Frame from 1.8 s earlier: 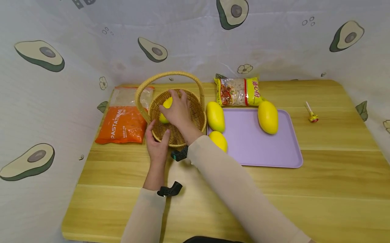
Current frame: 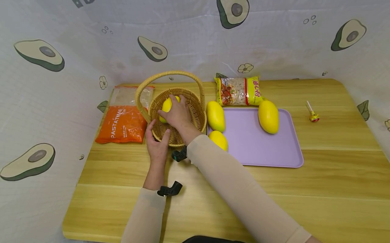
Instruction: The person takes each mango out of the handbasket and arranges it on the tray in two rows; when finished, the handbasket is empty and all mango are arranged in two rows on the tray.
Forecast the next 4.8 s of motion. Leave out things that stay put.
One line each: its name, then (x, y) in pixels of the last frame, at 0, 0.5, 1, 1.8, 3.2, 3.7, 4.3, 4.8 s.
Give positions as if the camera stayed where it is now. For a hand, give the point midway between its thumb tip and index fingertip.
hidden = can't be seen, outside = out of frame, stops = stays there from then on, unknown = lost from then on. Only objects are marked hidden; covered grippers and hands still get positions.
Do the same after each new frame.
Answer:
yellow mango: (169, 109) (169, 107) (168, 99) (185, 129) (266, 132) (273, 137) (273, 145) (273, 148)
right hand: (171, 102) (172, 100) (173, 92) (188, 133) (274, 121) (281, 126) (280, 136) (278, 138)

